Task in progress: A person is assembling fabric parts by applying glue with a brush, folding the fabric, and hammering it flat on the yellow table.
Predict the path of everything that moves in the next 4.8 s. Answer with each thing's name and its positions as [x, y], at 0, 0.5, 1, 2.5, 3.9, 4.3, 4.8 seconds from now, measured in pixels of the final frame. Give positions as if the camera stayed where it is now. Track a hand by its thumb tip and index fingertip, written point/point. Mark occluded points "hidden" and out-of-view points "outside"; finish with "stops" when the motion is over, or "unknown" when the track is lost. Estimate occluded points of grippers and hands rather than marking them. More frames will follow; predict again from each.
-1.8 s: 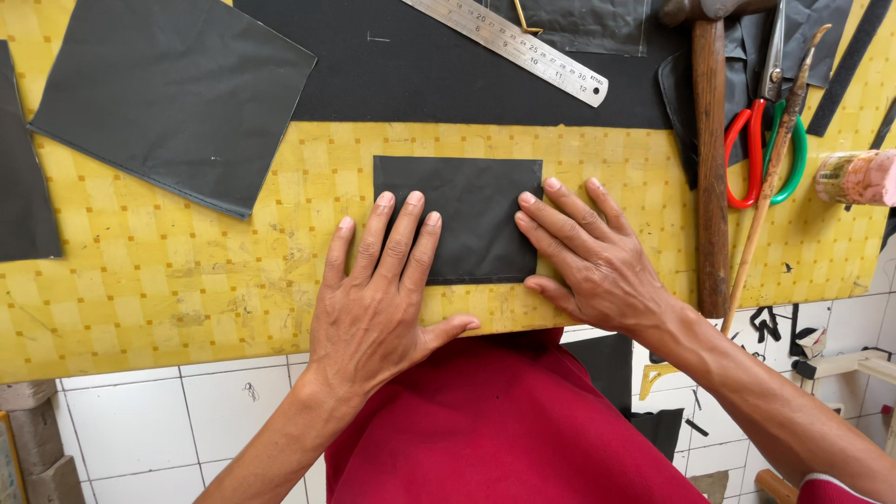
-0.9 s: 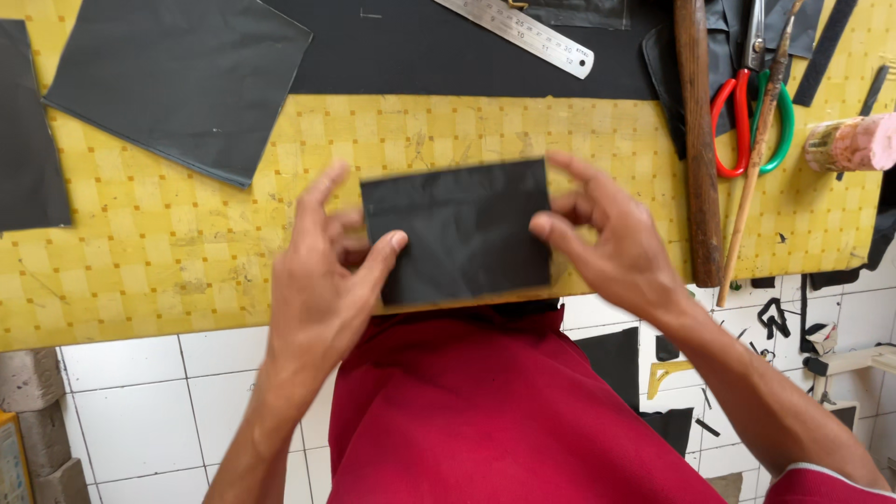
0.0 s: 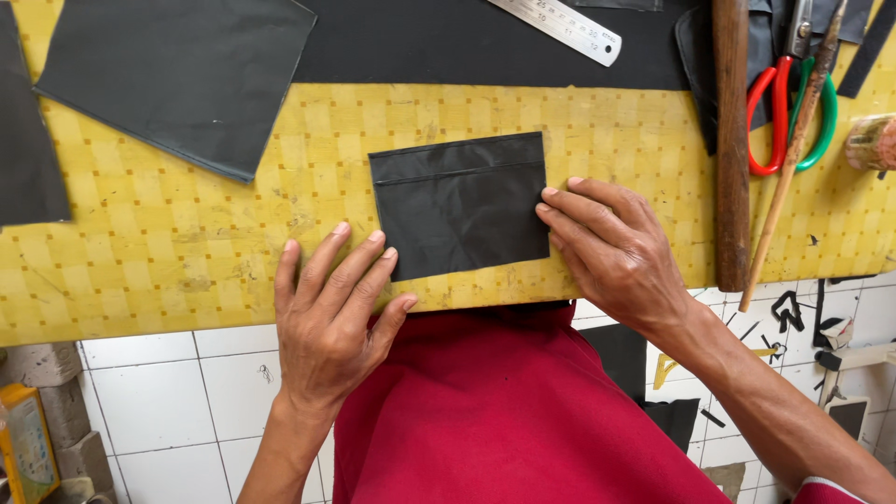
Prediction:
small black fabric pocket piece: [461, 206] [461, 206] [461, 206] [461, 206] [482, 240] [492, 236] [506, 236]
left hand: [412, 298]/[394, 265] [393, 287]/[384, 270] [399, 274]/[389, 240] [516, 265]/[496, 201] [417, 319]/[384, 276] [423, 281]/[416, 252] [427, 259]/[429, 249]
right hand: [558, 233]/[542, 220] [563, 210]/[544, 193] [595, 186]/[571, 165] [563, 209]/[531, 187] [544, 269]/[534, 255] [562, 255]/[546, 240] [570, 243]/[554, 232]

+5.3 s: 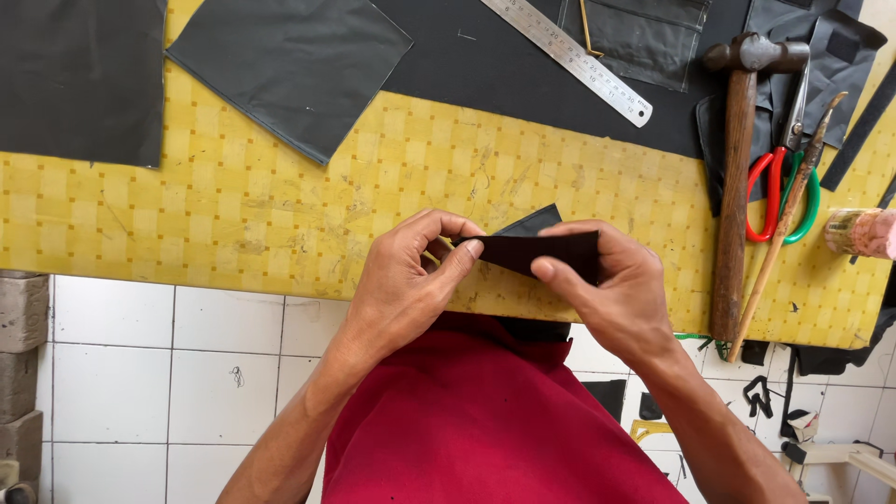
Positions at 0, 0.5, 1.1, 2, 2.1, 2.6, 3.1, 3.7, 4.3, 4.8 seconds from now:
small black fabric pocket piece: [539, 249] [534, 233] [536, 235] [528, 239] [528, 242] [534, 240] [538, 245] [524, 246] [544, 256] [547, 197]
left hand: [478, 250]/[481, 243] [456, 251]/[473, 253] [546, 212]/[557, 198] [534, 230]/[576, 200] [536, 233]/[582, 203] [555, 250]/[588, 204] [551, 252]/[582, 202] [486, 332]/[521, 291] [550, 227]/[560, 189] [564, 313]/[568, 234]
right hand: [540, 273]/[549, 242] [535, 351]/[532, 317] [584, 246]/[620, 227] [590, 244]/[599, 248] [591, 246]/[603, 243] [599, 243]/[602, 249] [589, 244]/[592, 223] [566, 273]/[581, 226] [568, 320]/[575, 316] [741, 283]/[765, 270]

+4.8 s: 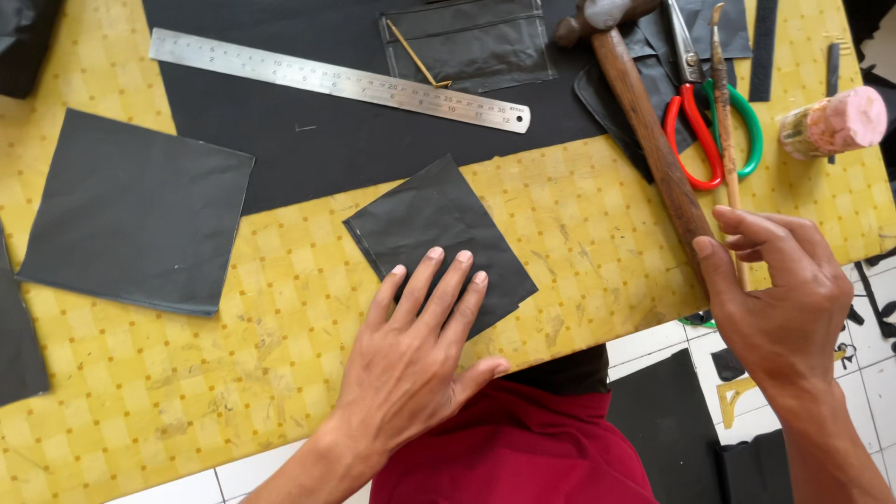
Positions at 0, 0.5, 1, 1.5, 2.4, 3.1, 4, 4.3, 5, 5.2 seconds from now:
small black fabric pocket piece: [440, 252] [433, 256] [439, 275] [443, 363] [471, 75] [467, 69] stops
left hand: [512, 366]/[481, 279] [496, 340]/[468, 247] [485, 406]/[476, 301] [453, 426]/[455, 388] [465, 27]/[467, 4] [464, 35]/outside [464, 28]/outside [463, 23]/outside stops
right hand: [700, 245]/[717, 221] [505, 290]/[485, 269] [532, 320]/[512, 297] [493, 433]/[471, 376] [580, 238]/[578, 217] [575, 225]/[572, 210] stops

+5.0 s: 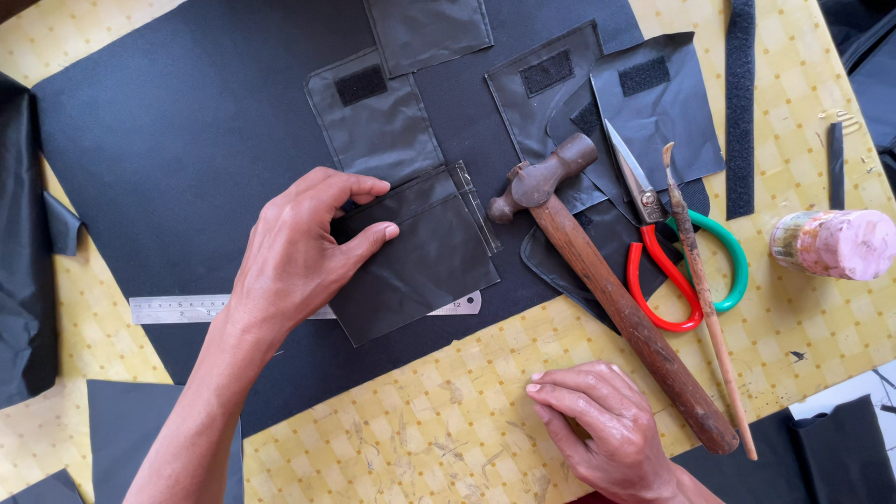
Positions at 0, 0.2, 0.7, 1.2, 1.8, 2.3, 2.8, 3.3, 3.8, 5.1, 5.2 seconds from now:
small black fabric pocket piece: [407, 258] [408, 258] [406, 258] [405, 258] [408, 258] [362, 428] [365, 439] [401, 468] outside [404, 496] [404, 496]
scissors with red and green handles: [655, 224] [655, 224] [655, 224] [655, 224] [655, 224] [655, 224] [655, 224] [655, 224] [656, 227] outside outside
wooden glue brush: [706, 301] [706, 301] [706, 301] [706, 301] [706, 301] [706, 301] [728, 263] [734, 322] stops
left hand: [392, 236]/[388, 198] [392, 236]/[388, 196] [390, 238]/[386, 198] [391, 239]/[387, 199] [394, 245]/[390, 199] [325, 495]/[335, 491] [394, 498]/[383, 462] outside/[423, 472] outside outside outside
right hand: [539, 411]/[534, 400] [539, 411]/[534, 400] [538, 410]/[533, 398] [538, 411]/[534, 399] [539, 409]/[535, 400] [703, 323]/[730, 285] [731, 279]/[740, 256] [681, 312]/[698, 281] [677, 318]/[691, 261] outside outside

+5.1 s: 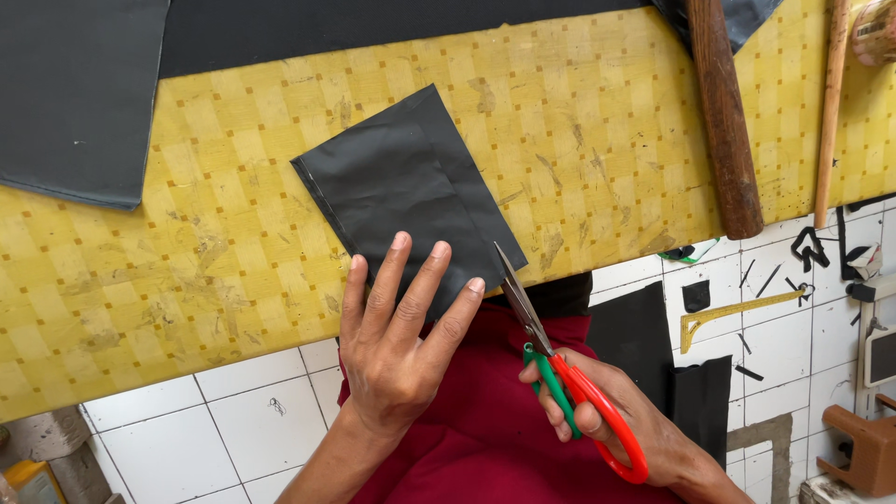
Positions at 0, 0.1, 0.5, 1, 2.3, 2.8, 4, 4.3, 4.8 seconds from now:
small black fabric pocket piece: [409, 204] [409, 204] [409, 204] [409, 204] [411, 211] [414, 211] [421, 214] [421, 214] [426, 222]
scissors with red and green handles: [545, 353] [543, 350] [541, 349] [540, 351] [531, 347] [533, 349] [524, 337] [524, 337] [526, 348]
left hand: [460, 296]/[479, 291] [461, 295]/[479, 290] [459, 296]/[479, 290] [461, 294]/[479, 290] [467, 300]/[481, 297] [465, 302]/[480, 300] [465, 311]/[482, 307] [463, 310]/[480, 307] [464, 258]/[465, 238]
right hand: [587, 413]/[522, 393] [584, 413]/[522, 391] [573, 409]/[520, 387] [571, 410]/[519, 388] [536, 391]/[511, 384] [535, 392]/[510, 388] [524, 379]/[501, 377] [525, 378]/[502, 377] [523, 390]/[504, 386]

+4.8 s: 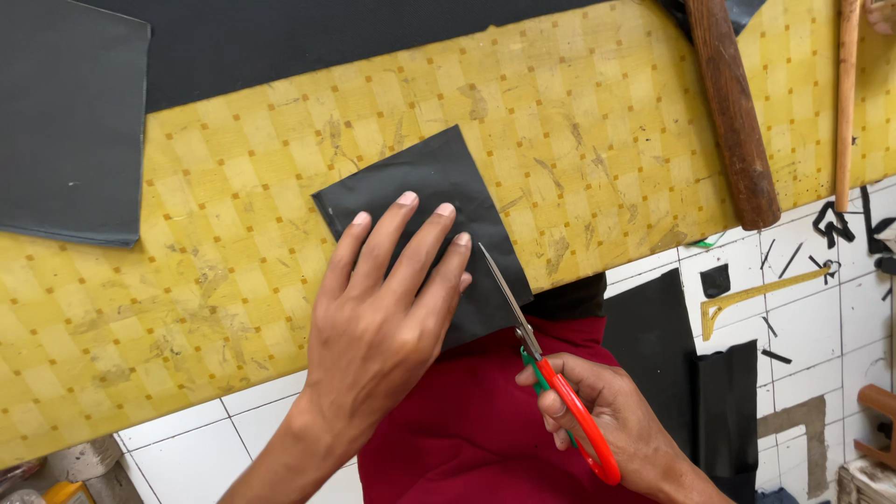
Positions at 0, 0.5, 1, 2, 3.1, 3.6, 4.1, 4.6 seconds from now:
small black fabric pocket piece: [426, 242] [423, 238] [420, 238] [421, 239] [432, 268] [430, 273] [426, 270] [424, 269]
scissors with red and green handles: [539, 358] [536, 355] [533, 353] [524, 338] [528, 346] [532, 341] stops
left hand: [467, 277]/[466, 256] [449, 260]/[454, 240] [445, 260]/[452, 240] [444, 262]/[451, 238] [450, 285]/[454, 259] [438, 273]/[446, 241] stops
right hand: [539, 402]/[519, 397] [537, 405]/[515, 391] [529, 396]/[512, 389] [520, 378]/[501, 375] [525, 384]/[505, 382] [527, 378]/[507, 374] [530, 383]/[517, 382] [531, 380]/[518, 379]

